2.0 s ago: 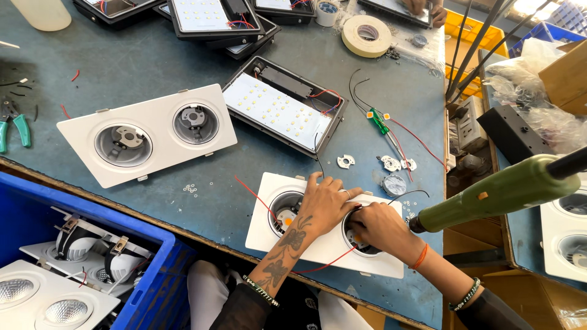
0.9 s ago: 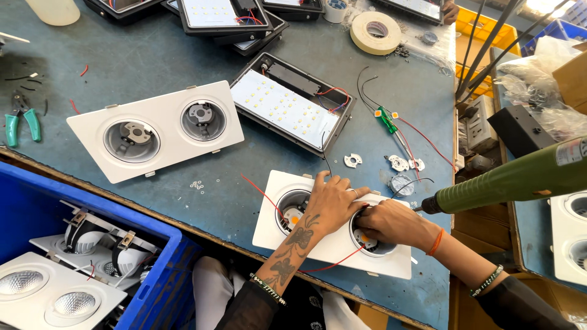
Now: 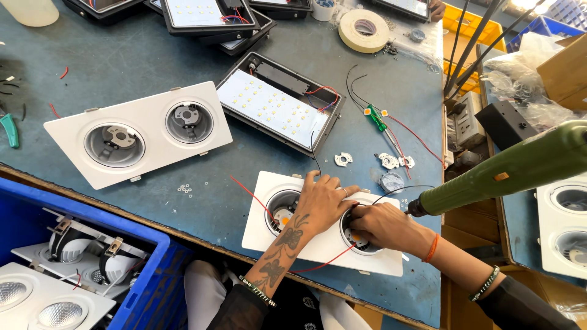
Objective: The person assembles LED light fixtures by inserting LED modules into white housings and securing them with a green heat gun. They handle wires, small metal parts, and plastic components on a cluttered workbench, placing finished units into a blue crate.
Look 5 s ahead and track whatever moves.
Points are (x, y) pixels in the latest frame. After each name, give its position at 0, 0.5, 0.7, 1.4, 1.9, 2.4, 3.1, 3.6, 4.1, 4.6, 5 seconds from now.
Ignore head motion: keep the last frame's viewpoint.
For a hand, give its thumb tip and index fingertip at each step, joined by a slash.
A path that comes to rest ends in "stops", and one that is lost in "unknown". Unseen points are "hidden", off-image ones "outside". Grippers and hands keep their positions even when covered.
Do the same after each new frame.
white twin downlight housing with wired LED modules: (324, 225) (323, 224) (323, 224) (321, 225) (316, 225) (312, 232) (322, 230) (319, 205) (285, 198) (307, 216) (316, 211)
left hand: (355, 202)/(357, 189) (357, 202)/(357, 188) (355, 202)/(357, 188) (354, 203)/(356, 188) (355, 206)/(356, 190) (355, 218)/(360, 200) (358, 220)/(360, 202) (347, 208)/(353, 196) (339, 202)/(347, 198) (361, 222)/(359, 204) (285, 215)/(274, 191)
right hand: (357, 236)/(357, 229) (360, 236)/(355, 227) (368, 233)/(368, 229) (378, 222)/(369, 215) (394, 199)/(401, 200) (381, 259)/(375, 241) (416, 240)/(413, 223) (391, 101)/(393, 74) (386, 98)/(377, 75) (382, 180)/(380, 162) (375, 182)/(379, 168)

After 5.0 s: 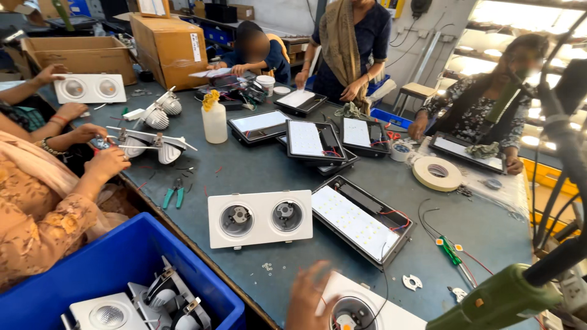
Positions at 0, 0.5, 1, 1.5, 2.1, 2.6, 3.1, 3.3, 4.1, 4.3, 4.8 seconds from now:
thin white sleeve tube: hidden hidden hidden hidden hidden hidden hidden hidden (424, 236) (449, 252) (448, 292)
left hand: (339, 302)/(333, 277) (319, 294)/(315, 281) (313, 292)/(305, 273) (313, 290)/(299, 267) (314, 305)/(295, 281) (265, 264)/(272, 263) (283, 271)/(283, 269) (283, 272)/(283, 270) (283, 268)/(283, 268) (276, 261)/(278, 256) (400, 311)/(390, 280)
right hand: (441, 300)/(447, 287) (438, 308)/(442, 295) outside outside (459, 293)/(460, 279) (460, 252)/(450, 247) (449, 238)/(440, 238) (449, 235)/(442, 235) (429, 254)/(432, 254) (442, 263)/(440, 262) (430, 294)/(423, 291)

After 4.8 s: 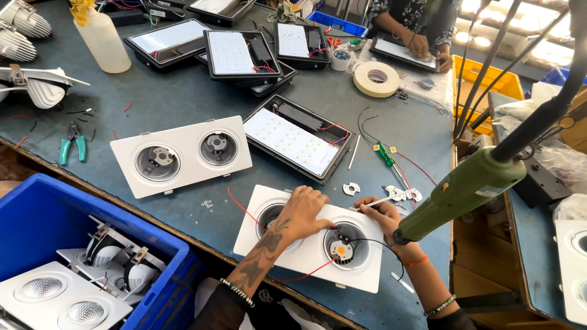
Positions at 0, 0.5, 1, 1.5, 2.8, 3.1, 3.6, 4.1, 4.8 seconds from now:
white twin downlight housing with wired LED modules: (310, 237) (316, 247) (313, 257) (312, 255) (308, 241) (307, 242) (306, 242) (303, 256) (322, 252)
thin white sleeve tube: (378, 202) (387, 195) (338, 203) (335, 207) (363, 180) (427, 207) (335, 306) (318, 291) (321, 279)
left hand: (336, 228)/(327, 202) (336, 243)/(332, 221) (333, 266)/(328, 248) (333, 267)/(330, 250) (331, 251)/(325, 229) (331, 245)/(326, 219) (315, 251)/(324, 238) (281, 258)/(283, 245) (294, 262)/(301, 258)
right hand: (364, 206)/(358, 205) (367, 206)/(363, 203) (337, 226)/(338, 227) (336, 228)/(337, 229) (350, 204)/(347, 209) (412, 225)/(406, 228) (354, 283)/(345, 268) (340, 269)/(341, 268) (306, 274)/(310, 251)

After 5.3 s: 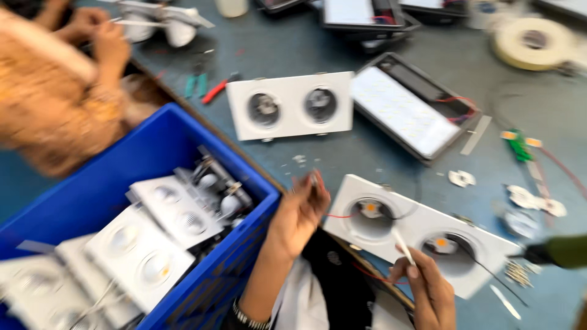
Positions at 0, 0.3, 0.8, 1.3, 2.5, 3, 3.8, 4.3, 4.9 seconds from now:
thin white sleeve tube: (404, 248) (377, 251) (364, 247) (397, 256) (380, 262) (389, 261) (380, 269) (378, 276) (386, 267)
left hand: (304, 182)/(311, 174) (247, 162)/(253, 151) (335, 227)/(344, 225) (351, 246)/(355, 234) (355, 245)/(362, 241) (355, 251)/(353, 239) (362, 257)/(361, 247) (360, 265)/(362, 260) (359, 259)/(363, 253)
right hand: (412, 269)/(402, 250) (393, 263)/(386, 243) (382, 269)/(381, 247) (397, 262)/(397, 245) (380, 264)/(383, 248) (385, 264)/(387, 251) (378, 272)/(379, 255) (374, 275)/(373, 264) (379, 268)/(378, 255)

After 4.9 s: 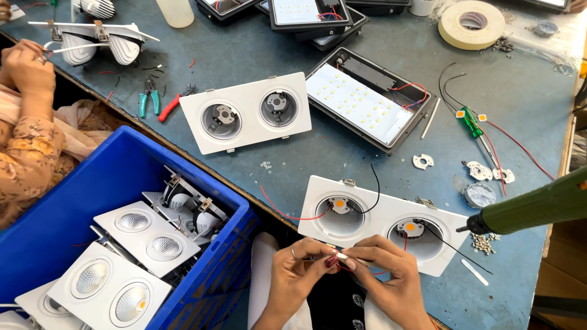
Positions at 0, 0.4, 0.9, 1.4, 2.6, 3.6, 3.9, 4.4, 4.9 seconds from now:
thin white sleeve tube: (358, 263) (353, 263) (357, 263) (384, 265) (380, 266) (373, 268) stops
left hand: (331, 260)/(334, 254) (335, 262)/(339, 257) (335, 260)/(337, 254) (328, 258)/(333, 256) (319, 248)/(329, 239) (325, 264)/(320, 254) (327, 268)/(323, 259) (331, 270)/(327, 263) (334, 270)/(334, 261)
right hand: (351, 265)/(348, 252) (351, 264)/(348, 255) (342, 261)/(349, 255) (337, 263)/(340, 255) (346, 261)/(348, 250) (336, 266)/(336, 254) (337, 270)/(336, 259) (345, 274)/(340, 262) (346, 266)/(357, 255)

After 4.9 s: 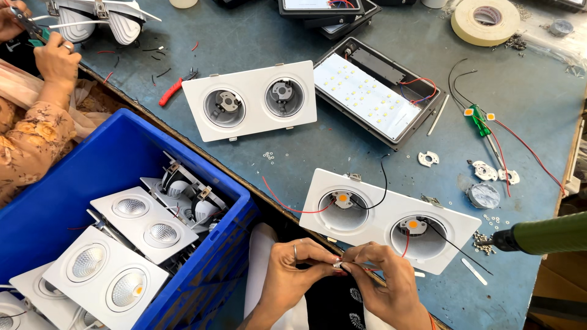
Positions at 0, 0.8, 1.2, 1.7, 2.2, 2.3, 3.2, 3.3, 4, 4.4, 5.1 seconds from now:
white twin downlight housing with wired LED modules: (383, 221) (383, 221) (383, 221) (377, 216) (368, 221) (369, 224) (367, 226) (366, 226) (368, 228) (371, 233) (371, 239)
thin white sleeve tube: (378, 270) (380, 271) (397, 263) (482, 256) (516, 234) (512, 229) (441, 180) (440, 181) (436, 174) (445, 186) hidden
left hand: (335, 268)/(336, 259) (341, 271)/(341, 260) (338, 244)/(338, 222) (397, 214)/(401, 186) (381, 238)/(385, 224) (381, 242)/(387, 230) (379, 244)/(390, 229) (380, 244)/(390, 228) (377, 240)/(390, 222) (380, 249)/(392, 229) (385, 251)/(387, 242)
right hand: (348, 264)/(359, 254) (356, 267)/(354, 259) (377, 259)/(376, 244) (449, 237)/(450, 224) (458, 233)/(448, 219) (456, 233)/(442, 219) (414, 214)/(420, 216) (409, 213)/(417, 214) (417, 208)/(421, 210) (421, 218)/(422, 220) (412, 221)/(414, 223)

